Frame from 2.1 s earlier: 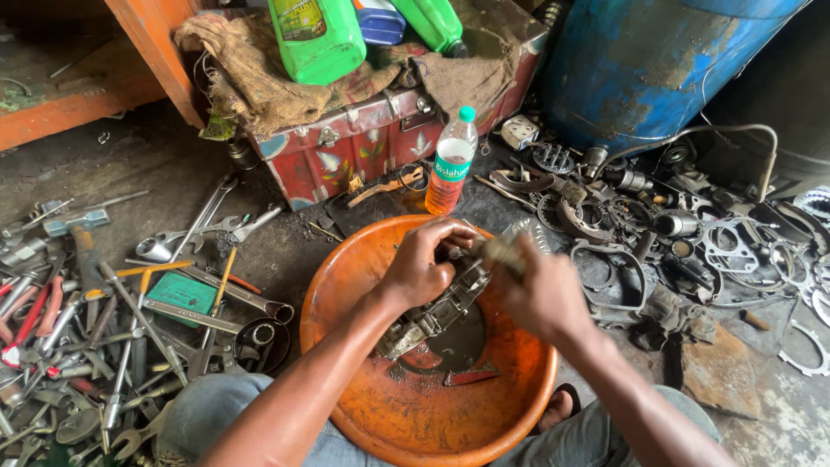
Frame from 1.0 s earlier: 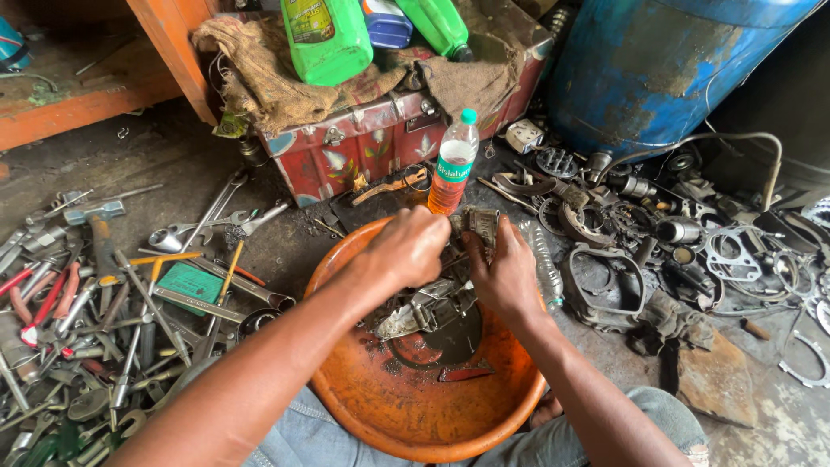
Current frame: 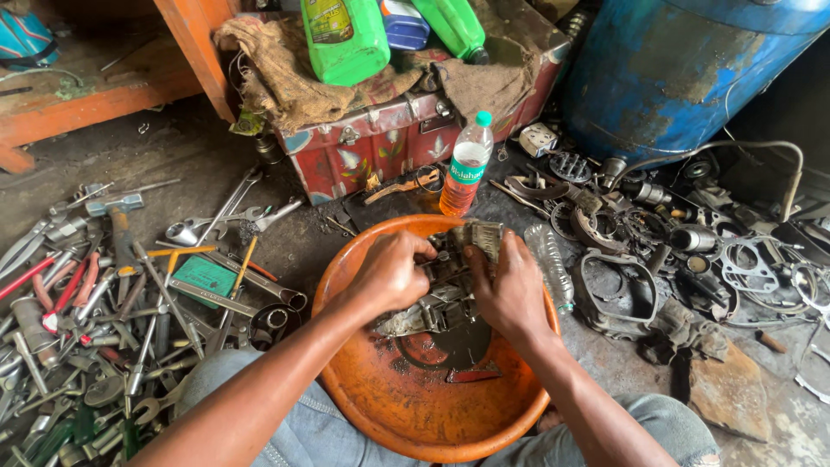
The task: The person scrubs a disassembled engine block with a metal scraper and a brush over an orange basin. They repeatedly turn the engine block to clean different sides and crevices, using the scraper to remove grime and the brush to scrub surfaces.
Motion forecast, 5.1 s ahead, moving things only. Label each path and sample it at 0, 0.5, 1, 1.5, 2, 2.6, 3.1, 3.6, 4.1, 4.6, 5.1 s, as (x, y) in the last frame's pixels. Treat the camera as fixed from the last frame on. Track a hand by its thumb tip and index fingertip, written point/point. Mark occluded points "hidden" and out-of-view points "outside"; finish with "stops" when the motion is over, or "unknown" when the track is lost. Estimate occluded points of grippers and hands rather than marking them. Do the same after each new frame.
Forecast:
grey metal engine block: (438, 285) (440, 280) (436, 292) (442, 300) (433, 306) (416, 312) (415, 309) (414, 314) (411, 312) (407, 312) (419, 313)
small grimy scrubbing brush: (484, 240) (489, 238) (482, 258) (480, 247) (479, 313) (469, 328) (473, 287) (437, 294) (429, 291) (442, 292) (446, 299)
left hand: (411, 276)/(426, 257) (477, 291)/(458, 248) (479, 282)/(467, 250) (463, 297)/(464, 262) (428, 254)/(427, 263) (423, 249)/(402, 258) (416, 238)/(398, 251) (425, 244)/(392, 286) (419, 239)/(392, 284) (420, 244)/(394, 284) (440, 254)/(406, 281)
right hand: (471, 250)/(495, 239) (484, 244)/(505, 253) (493, 254)/(505, 266) (475, 254)/(501, 278) (472, 317)/(479, 315) (467, 332)/(481, 319) (473, 295)/(474, 290) (442, 295)/(432, 281) (438, 297)/(428, 282) (454, 301)/(439, 287) (462, 312)/(447, 282)

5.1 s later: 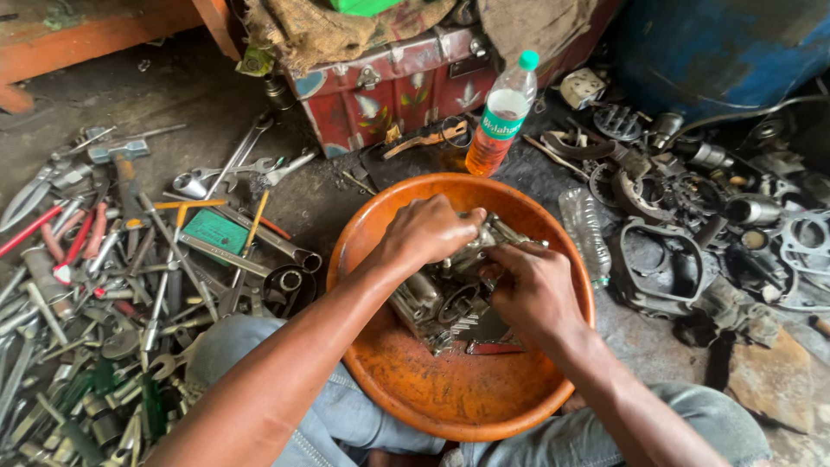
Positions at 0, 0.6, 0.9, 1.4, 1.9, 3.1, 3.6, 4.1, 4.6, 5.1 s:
small grimy scrubbing brush: (485, 269) (492, 258) (487, 247) (499, 274) (506, 267) (522, 264) (510, 263) (503, 260) (493, 260) (491, 276)
left hand: (479, 216)/(437, 244) (470, 209)/(433, 244) (474, 206)/(436, 244) (473, 200)/(439, 228) (481, 197)/(450, 219) (471, 194)/(446, 211) (458, 188)/(443, 200) (457, 186)/(443, 207) (438, 193)/(430, 206) (439, 192)/(424, 221)
right hand: (503, 283)/(488, 249) (510, 268)/(493, 244) (511, 263)/(501, 244) (526, 275)/(519, 262) (533, 277)/(522, 256) (541, 275)/(527, 252) (515, 296)/(524, 281) (507, 290)/(515, 271) (499, 294)/(506, 278) (505, 302)/(507, 286)

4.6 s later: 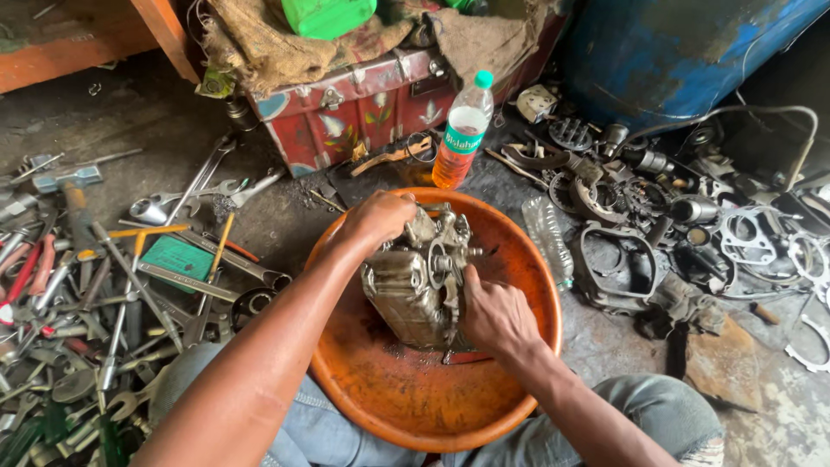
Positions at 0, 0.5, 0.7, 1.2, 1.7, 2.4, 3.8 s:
small grimy scrubbing brush: (460, 266) (460, 282) (491, 308) (471, 302) (476, 266) (473, 263) (474, 288)
left hand: (405, 204)/(398, 217) (406, 203)/(392, 232) (407, 200)/(391, 230) (414, 200)/(397, 234) (411, 217)/(412, 213) (429, 199)/(413, 225) (413, 206)/(395, 210)
right hand: (467, 299)/(474, 283) (474, 306)/(475, 291) (502, 318)/(509, 317) (483, 310)/(486, 298) (471, 269)/(497, 243) (476, 275)/(484, 257) (479, 319)/(478, 305)

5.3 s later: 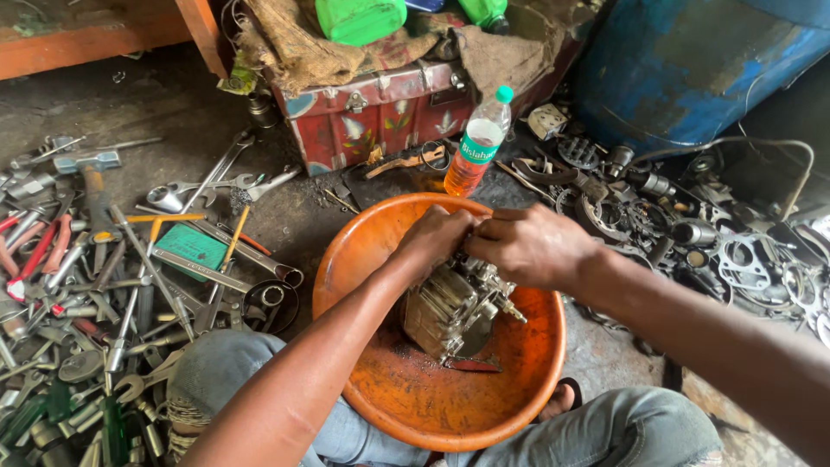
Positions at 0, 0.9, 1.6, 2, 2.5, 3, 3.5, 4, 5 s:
grey metal engine block: (451, 298) (453, 297) (450, 291) (455, 290) (467, 292) (465, 291) (457, 288) stops
small grimy scrubbing brush: hidden hidden (471, 266) (467, 262) (493, 267) (486, 259) (482, 259) (477, 272) (481, 274)
left hand: (469, 218)/(475, 230) (466, 217)/(473, 230) (473, 209)/(455, 221) (479, 214)/(449, 243) (497, 212)/(470, 227) (486, 215)/(467, 226) (477, 201)/(456, 217) (476, 203)/(444, 213) (457, 192)/(432, 212)
right hand: (503, 259)/(475, 245) (497, 255)/(480, 248) (489, 272)/(491, 255) (477, 282)/(485, 265) (504, 293)/(512, 269) (495, 270)/(500, 260) (497, 283)/(504, 267) (496, 292)/(498, 275) (482, 283)/(494, 291)

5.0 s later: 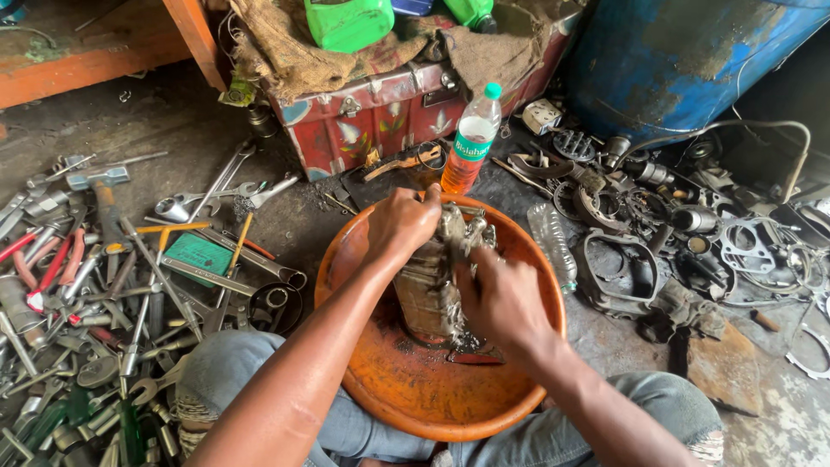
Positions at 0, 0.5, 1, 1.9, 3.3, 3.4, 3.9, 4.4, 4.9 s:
grey metal engine block: (441, 279) (436, 274) (432, 274) (452, 265) (439, 284) (437, 283) (446, 286) (442, 282) (441, 279)
small grimy scrubbing brush: (462, 262) (450, 285) (449, 280) hidden (462, 253) (464, 242) (496, 265) (477, 263) (460, 259)
left hand: (437, 185)/(416, 206) (424, 186)/(405, 216) (429, 181)/(408, 239) (447, 203)/(426, 223) (464, 211)/(432, 236) (465, 216)/(429, 245) (470, 214)/(426, 246) (465, 211)/(430, 238) (454, 215)/(419, 246)
right hand: (463, 270)/(476, 279) (457, 304)/(464, 300) (452, 293)/(463, 289) (480, 238)/(488, 250) (463, 252)/(479, 255) (465, 239)/(479, 240) (478, 264)/(486, 258) (470, 271)/(486, 257) (466, 285)/(473, 256)

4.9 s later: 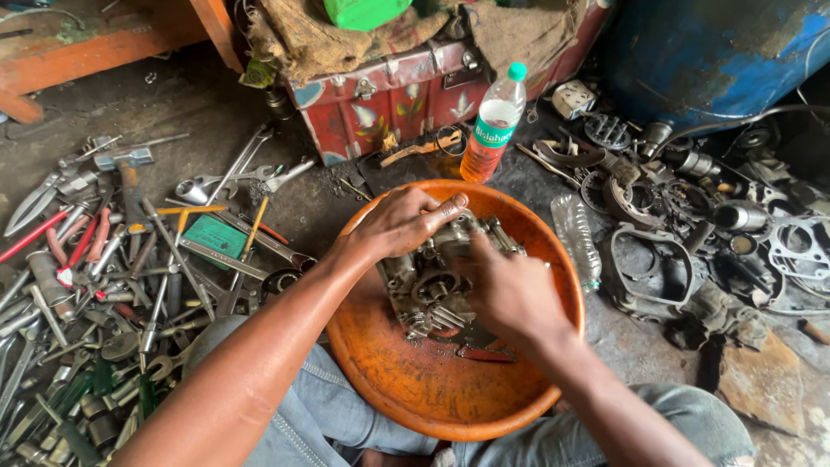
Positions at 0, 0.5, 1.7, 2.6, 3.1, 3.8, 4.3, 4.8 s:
small grimy scrubbing brush: (464, 254) (473, 267) (467, 264) (507, 284) (499, 306) (452, 271) (458, 266) (459, 288)
left hand: (459, 206)/(423, 239) (452, 198)/(408, 233) (435, 203)/(411, 227) (460, 223)/(409, 214) (450, 227)/(411, 208) (452, 233)/(425, 212) (451, 233)/(409, 230) (438, 226)/(397, 218)
right hand: (469, 283)/(478, 252) (483, 287)/(489, 258) (459, 265)/(472, 269) (505, 282)/(514, 284) (512, 314)/(511, 309) (462, 287)/(473, 276) (466, 285)/(475, 264) (462, 295)/(472, 281)

